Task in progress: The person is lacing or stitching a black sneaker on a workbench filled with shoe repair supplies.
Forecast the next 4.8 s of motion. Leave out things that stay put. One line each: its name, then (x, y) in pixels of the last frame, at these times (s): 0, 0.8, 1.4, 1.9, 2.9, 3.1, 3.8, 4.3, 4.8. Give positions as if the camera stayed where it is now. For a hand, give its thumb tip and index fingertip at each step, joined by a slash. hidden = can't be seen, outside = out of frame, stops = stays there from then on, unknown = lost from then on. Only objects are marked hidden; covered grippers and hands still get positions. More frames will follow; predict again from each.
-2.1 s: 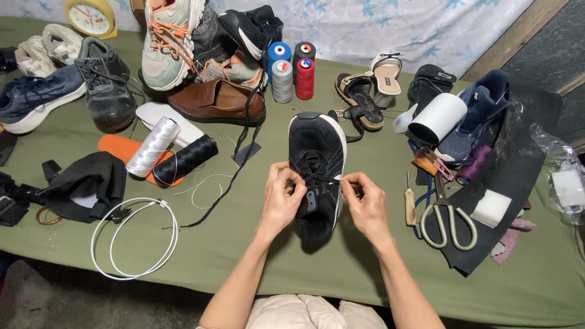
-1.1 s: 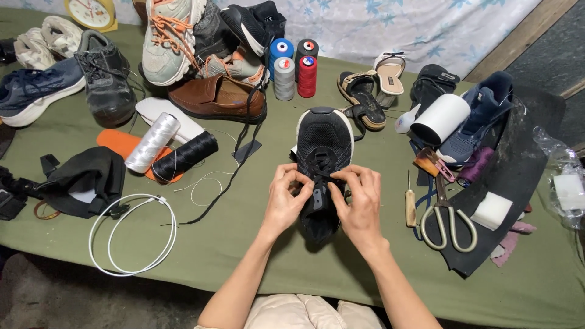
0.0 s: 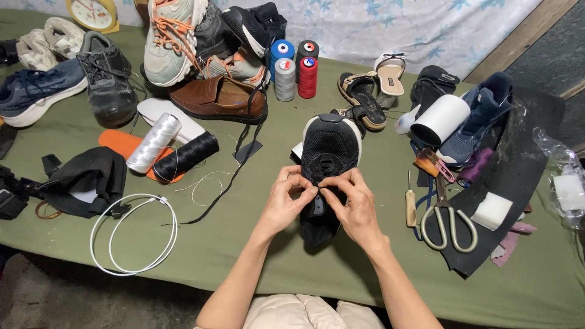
black sneaker with white sole: (326, 177) (338, 173) (341, 183) (349, 184) (333, 200) stops
black shoelace: (319, 186) (309, 182) (347, 163) (351, 162) (343, 184) (342, 181) (333, 179) (343, 182) (345, 179)
left hand: (314, 190)/(309, 193) (276, 185)/(278, 179) (316, 200)/(305, 177) (325, 209)/(318, 181) (334, 196)/(327, 186) (323, 181)/(327, 179) (320, 181)/(329, 178) (340, 188)/(344, 180) (344, 181)/(342, 178)
right hand: (325, 190)/(321, 184) (343, 178)/(342, 176) (355, 167)/(359, 166) (364, 163)/(365, 166) (357, 189)/(348, 186) (356, 187)/(354, 181) (339, 184)/(338, 185) (344, 185)/(341, 184) (347, 178)/(344, 182)

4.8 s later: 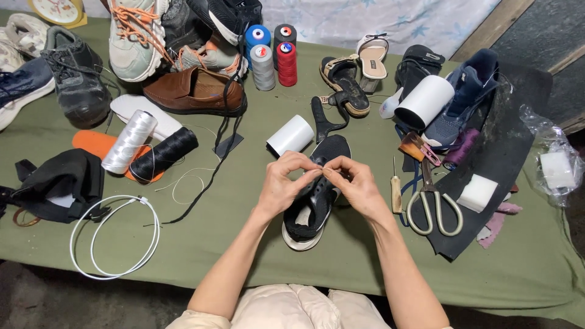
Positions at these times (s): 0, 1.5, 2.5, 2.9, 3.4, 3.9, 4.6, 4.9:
black shoelace: (323, 170) (318, 177) (322, 175) (317, 175) stops
left hand: (321, 172)/(318, 169) (315, 173)/(314, 181) (319, 179)/(317, 169) (314, 176)/(315, 179) (310, 171)/(309, 184) (309, 175)/(307, 185) (312, 181)/(314, 178) (309, 177)/(309, 180)
right hand: (325, 169)/(322, 173) (320, 178)/(319, 176) (326, 170)/(323, 180) (319, 172)/(317, 183) (314, 171)/(312, 182) (312, 180)/(312, 182) stops

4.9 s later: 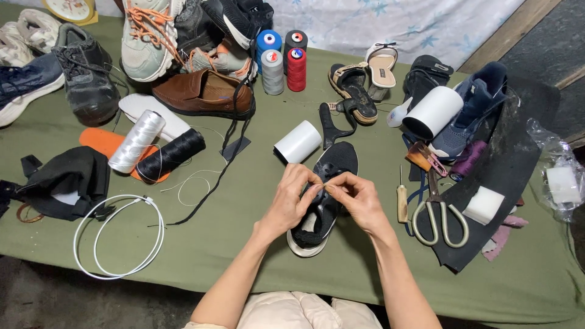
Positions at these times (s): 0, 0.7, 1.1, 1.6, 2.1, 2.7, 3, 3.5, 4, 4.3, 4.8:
left hand: (320, 184)/(319, 187) (319, 188)/(320, 177) (321, 188)/(322, 188) (318, 189)/(317, 190) (315, 195)/(314, 190) (309, 180)/(309, 184) (321, 182)/(319, 206) (292, 170)/(296, 179) (324, 193)/(323, 192) (321, 189)/(316, 206) (317, 191)/(316, 180)
right hand: (325, 187)/(324, 186) (330, 186)/(329, 185) (328, 189)/(325, 188) (323, 190)/(324, 187) (322, 188)/(321, 196) (326, 189)/(323, 193) (324, 189)/(320, 193) (337, 185)/(333, 191) (330, 189)/(328, 193) stops

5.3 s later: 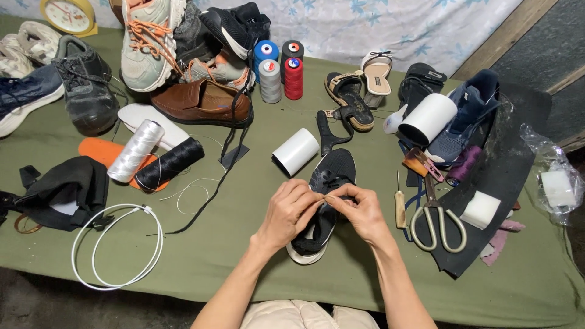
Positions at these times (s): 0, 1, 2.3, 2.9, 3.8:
black shoelace: (324, 197) (322, 200) (318, 199) (313, 202) (320, 187)
left hand: (320, 200)/(321, 200) (319, 202)/(320, 198) (317, 196)/(317, 220) (310, 197)/(313, 211) (304, 188)/(312, 182)
right hand: (327, 199)/(326, 196) (326, 201)/(323, 199) (319, 204)/(317, 201) (317, 205)/(316, 200) (329, 195)/(330, 196)

